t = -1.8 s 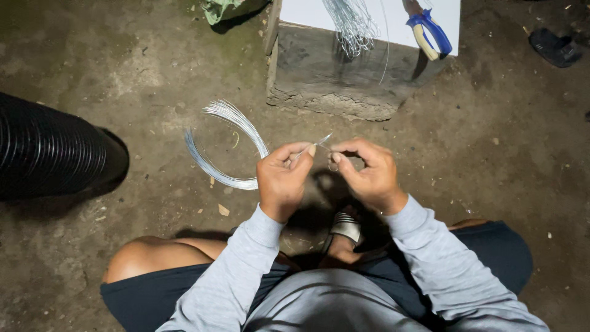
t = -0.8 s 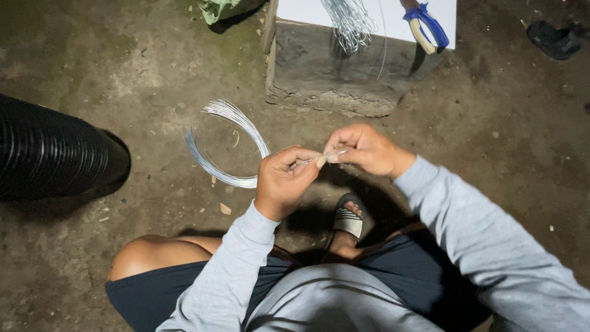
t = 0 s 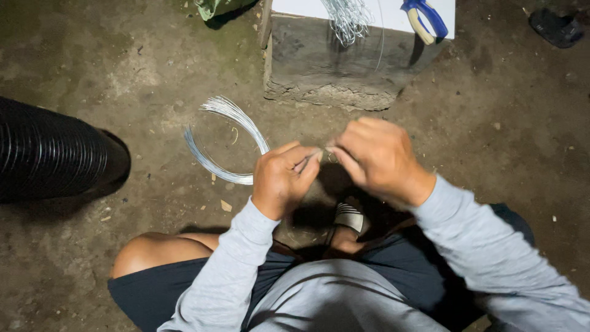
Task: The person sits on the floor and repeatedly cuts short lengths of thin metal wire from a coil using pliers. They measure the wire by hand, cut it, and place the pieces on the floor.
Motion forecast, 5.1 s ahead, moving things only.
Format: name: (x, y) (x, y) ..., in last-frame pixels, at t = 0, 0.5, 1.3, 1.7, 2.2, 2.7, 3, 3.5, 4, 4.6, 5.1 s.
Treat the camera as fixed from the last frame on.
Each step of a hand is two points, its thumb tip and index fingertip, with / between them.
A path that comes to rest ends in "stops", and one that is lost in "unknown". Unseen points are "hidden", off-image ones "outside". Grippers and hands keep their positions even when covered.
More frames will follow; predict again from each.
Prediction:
small bunch of thin metal wires: (313, 155) (311, 152) (317, 168) (322, 153) (320, 159) (321, 170) (317, 163) (320, 168) (316, 171) (316, 170) (332, 179)
left hand: (317, 158)/(317, 151) (311, 156)/(312, 150) (324, 170)/(325, 165) (316, 157)/(317, 151) (319, 163)/(319, 157) (327, 175)/(328, 169) (320, 167)/(318, 162) (322, 173)/(321, 169) (322, 174)/(324, 173) (325, 174)/(327, 173) (331, 184)/(331, 180)
right hand: (336, 152)/(337, 148) (330, 157)/(323, 156) (336, 160)/(333, 163) (333, 159)/(328, 164) (333, 163)/(343, 160) (340, 159)/(335, 161) (339, 166)/(341, 154) (339, 173)/(339, 164) (342, 179)/(340, 169) (342, 171)/(342, 165) (344, 173)/(344, 182)

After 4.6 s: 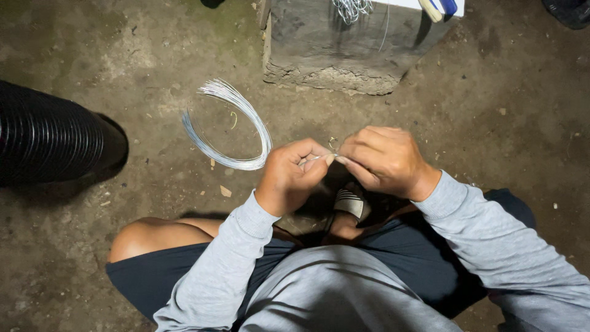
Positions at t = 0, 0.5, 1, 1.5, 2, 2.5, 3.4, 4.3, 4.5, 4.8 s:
small bunch of thin metal wires: (315, 159) (332, 167) (330, 168) (268, 109) (277, 58) (276, 43) (302, 49) (333, 57) (337, 58) (333, 62)
pliers with blue and cream handles: (436, 6) (436, 6) (436, 6) (436, 6) (436, 6) outside (383, 83) (289, 158) (292, 157) (296, 155)
left hand: (324, 162)/(327, 161) (331, 173)/(331, 169) (336, 176)/(333, 169) (313, 153)/(309, 143) (314, 149)/(302, 125) (287, 130)/(284, 119) (262, 125)/(256, 113) (281, 135)/(276, 124) stops
right hand: (342, 159)/(342, 153) (345, 161)/(344, 171) (347, 164)/(348, 167) (358, 145)/(357, 145) (312, 135)/(309, 134) (412, 10)/outside (389, 93)/(393, 99) (321, 165)/(325, 161) stops

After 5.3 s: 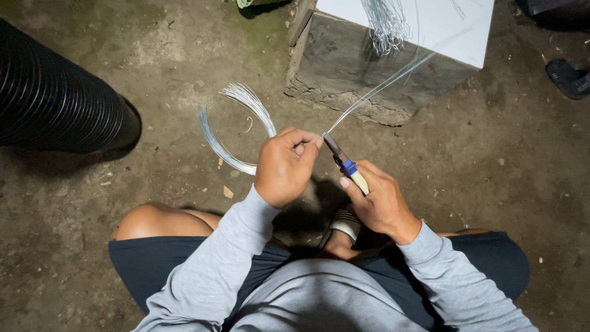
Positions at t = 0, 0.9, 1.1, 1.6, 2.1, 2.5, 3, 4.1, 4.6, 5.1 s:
small bunch of thin metal wires: (380, 88) (379, 83) (381, 81) (372, 80) (370, 84) (374, 84) (377, 84) (378, 89) (359, 91) (346, 68)
pliers with blue and cream handles: (348, 166) (354, 169) (357, 165) (348, 166) (348, 167) (349, 167) (350, 168) (356, 169) (365, 161) (453, 40)
left hand: (317, 144)/(318, 143) (323, 143)/(331, 148) (330, 150)/(323, 139) (322, 147)/(322, 137) (324, 142)/(323, 136) (324, 142)/(328, 138) (324, 140)/(328, 135) (326, 148)/(324, 140) (317, 145)/(319, 137) (304, 134)/(312, 129)
right hand: (344, 182)/(346, 170) (351, 181)/(352, 167) (352, 176)/(354, 167) (344, 181)/(346, 171) (342, 182)/(342, 168) (344, 181)/(345, 171) (345, 183)/(338, 178) (351, 189)/(356, 176) (364, 175)/(369, 169) (443, 59)/(460, 59)

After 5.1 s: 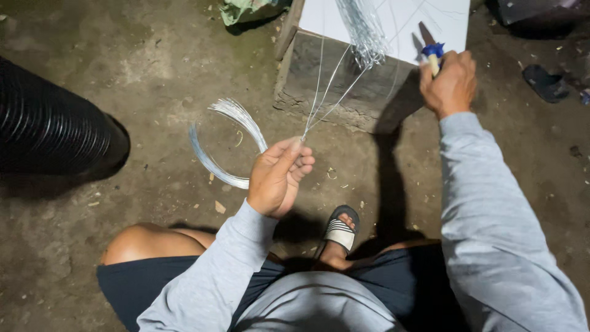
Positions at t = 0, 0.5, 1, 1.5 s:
small bunch of thin metal wires: (332, 81) (344, 83) (371, 97) (367, 91)
pliers with blue and cream handles: (432, 52) (423, 40) stops
left hand: (294, 147)/(302, 141) (305, 151)/(313, 149) (320, 159)/(321, 151) (323, 166)/(325, 163)
right hand: (424, 68)/(440, 68) (419, 52)/(437, 49) (331, 146)/(326, 146) (331, 151)/(327, 155)

